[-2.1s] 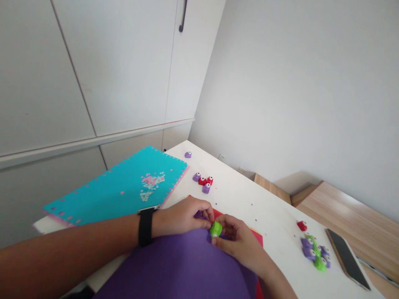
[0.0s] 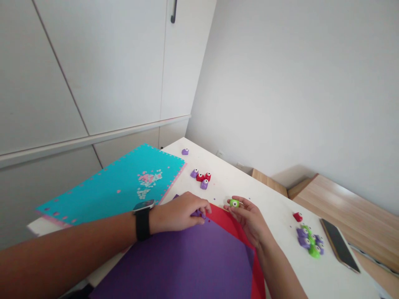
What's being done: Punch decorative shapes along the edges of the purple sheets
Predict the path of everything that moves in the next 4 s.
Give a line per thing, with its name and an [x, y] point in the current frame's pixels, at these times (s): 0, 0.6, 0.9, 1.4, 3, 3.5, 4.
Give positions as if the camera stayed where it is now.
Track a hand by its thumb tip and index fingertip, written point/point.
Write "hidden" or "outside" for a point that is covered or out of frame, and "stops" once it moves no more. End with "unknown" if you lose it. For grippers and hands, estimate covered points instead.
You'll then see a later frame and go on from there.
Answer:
green craft punch: [234, 203] [218, 180] [219, 182] stops
red craft punch: [298, 217] [298, 217] [298, 217] hidden [214, 222] [215, 219] [213, 222]
purple paper sheet: [181, 262] [183, 257] [182, 257] [187, 256] [176, 264] stops
right hand: [230, 206]/[233, 198] [215, 180]/[217, 179] [216, 184]/[219, 180] [281, 191]/[285, 189] [222, 225]/[210, 216] [220, 223]/[212, 214] [218, 227]/[210, 218]

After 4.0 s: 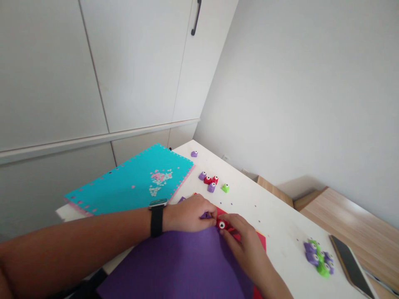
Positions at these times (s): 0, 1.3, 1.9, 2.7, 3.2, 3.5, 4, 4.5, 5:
red craft punch: [222, 224] [224, 227] [222, 229] [222, 229] [223, 228] [232, 219] [248, 198] [237, 191] [238, 194]
purple paper sheet: [182, 264] [183, 266] [182, 266] [182, 265] [181, 267] [181, 267] [180, 268] [184, 262] [191, 260]
left hand: [217, 224]/[216, 228] [217, 225]/[218, 227] [217, 225]/[216, 227] [216, 225]/[217, 226] [217, 223]/[217, 225] [217, 225]/[218, 226] [214, 231]/[215, 234] stops
right hand: [224, 230]/[217, 220] [221, 235]/[219, 225] [218, 241]/[218, 232] [218, 237]/[218, 236] [217, 235]/[218, 236] [232, 218]/[228, 213] [243, 197]/[243, 197] [231, 193]/[233, 189] [297, 208]/[299, 206]

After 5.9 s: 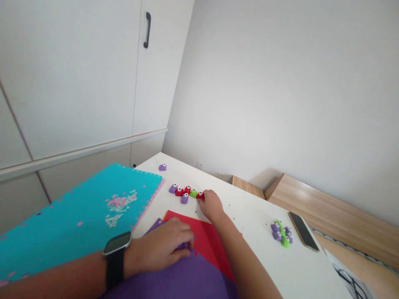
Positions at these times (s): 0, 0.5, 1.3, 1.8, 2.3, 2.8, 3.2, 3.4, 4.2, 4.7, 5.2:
green craft punch: [194, 194] [185, 190] stops
red craft punch: [200, 196] [186, 197] stops
purple craft punch: hidden hidden [272, 227] [207, 228] [206, 230] [207, 231] [207, 234] [206, 235] [207, 237] [203, 241] [202, 247]
purple paper sheet: [171, 279] [178, 275] [171, 284] [163, 282] [160, 288] [158, 292] [157, 293] [157, 293] [157, 295] [156, 296] [154, 298]
left hand: [191, 254]/[190, 253] [188, 250]/[189, 250] [190, 246]/[191, 249] [191, 240]/[193, 243] [192, 236]/[193, 238] [191, 237]/[191, 239] [192, 237]/[191, 239] [192, 237]/[192, 238] [195, 239]/[195, 239] [197, 238]/[195, 239] [197, 243]/[195, 243]
right hand: [200, 199]/[202, 197] [239, 196]/[239, 190] [270, 229]/[270, 229] [202, 236]/[204, 225] [208, 237]/[201, 226] [207, 237]/[203, 228] [208, 239]/[202, 230] [209, 240]/[201, 230] [211, 244]/[201, 233] [202, 251]/[200, 234] [198, 257]/[200, 247]

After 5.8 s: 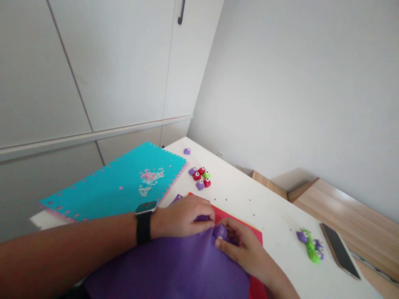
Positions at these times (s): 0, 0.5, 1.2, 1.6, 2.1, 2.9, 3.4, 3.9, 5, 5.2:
purple craft punch: [220, 233] [219, 234] [220, 234] [219, 230] [236, 213] [226, 192] stops
purple craft punch: [302, 237] [302, 237] [302, 237] [302, 237] [302, 237] [302, 237] [302, 237] [309, 237] [233, 219] [230, 218]
purple paper sheet: [175, 266] [174, 267] [173, 266] [170, 267] [169, 268] [171, 264] [174, 264] [184, 257] [173, 264] [173, 265]
left hand: [215, 226]/[214, 227] [214, 227]/[216, 229] [213, 230]/[214, 231] [214, 229]/[213, 229] [210, 229]/[210, 231] [207, 241]/[216, 228] [208, 241]/[212, 236] [209, 239]/[218, 225] [211, 225]/[214, 226] [212, 226]/[213, 226]
right hand: [216, 242]/[216, 238] [215, 244]/[215, 239] [212, 242]/[215, 242] [214, 238]/[215, 235] [233, 216]/[232, 210] [235, 186]/[235, 183] [304, 230]/[310, 229] [299, 233]/[306, 230] [228, 222]/[227, 211] [227, 223]/[225, 209]

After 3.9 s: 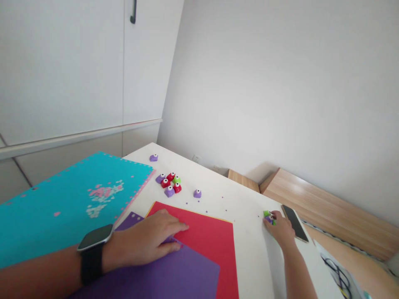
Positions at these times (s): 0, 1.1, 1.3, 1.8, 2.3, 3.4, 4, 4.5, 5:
purple craft punch: [198, 194] [198, 194] [198, 194] [198, 194] [198, 194] [198, 194] [198, 194] [195, 195] [182, 197]
purple craft punch: [270, 220] [191, 219] [189, 219] [185, 227] [282, 212] [246, 201] [204, 213] [199, 198] [218, 206]
bunch of green and purple punches: [271, 229] [271, 229] [271, 229] [271, 229] [277, 230] [241, 219] [251, 235] stops
purple paper sheet: [150, 276] [134, 288] [134, 289] [132, 292] [140, 285] [140, 284] [134, 290] stops
left hand: [179, 247]/[190, 231] [180, 232]/[183, 233] [181, 233]/[183, 233] [181, 232]/[183, 234] [179, 237]/[179, 241] [180, 239]/[180, 242] [179, 238]/[181, 240] [178, 241]/[179, 243] [179, 241]/[179, 245]
right hand: [267, 219]/[272, 214] [197, 224]/[197, 214] [197, 226]/[195, 212] [196, 232]/[186, 220] [280, 207]/[282, 206] [246, 199]/[247, 197] [212, 208]/[209, 205] [198, 198]/[196, 194] [227, 196]/[224, 194]

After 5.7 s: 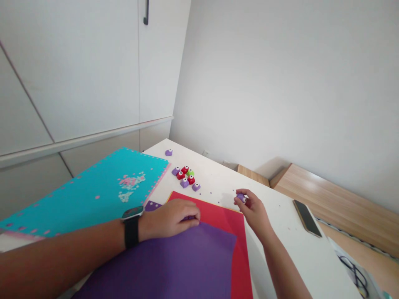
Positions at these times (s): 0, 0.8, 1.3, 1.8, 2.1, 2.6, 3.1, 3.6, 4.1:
purple craft punch: [241, 198] [218, 216] [218, 213] [221, 214] [213, 219] [210, 224] stops
purple paper sheet: [160, 262] [164, 271] stops
right hand: [237, 199]/[237, 194] [213, 220]/[213, 211] [213, 217]/[212, 209] [220, 216]/[216, 207] [213, 226]/[210, 211] [210, 230]/[204, 214] [210, 228]/[206, 214] [212, 228]/[208, 213] [212, 230]/[206, 217]

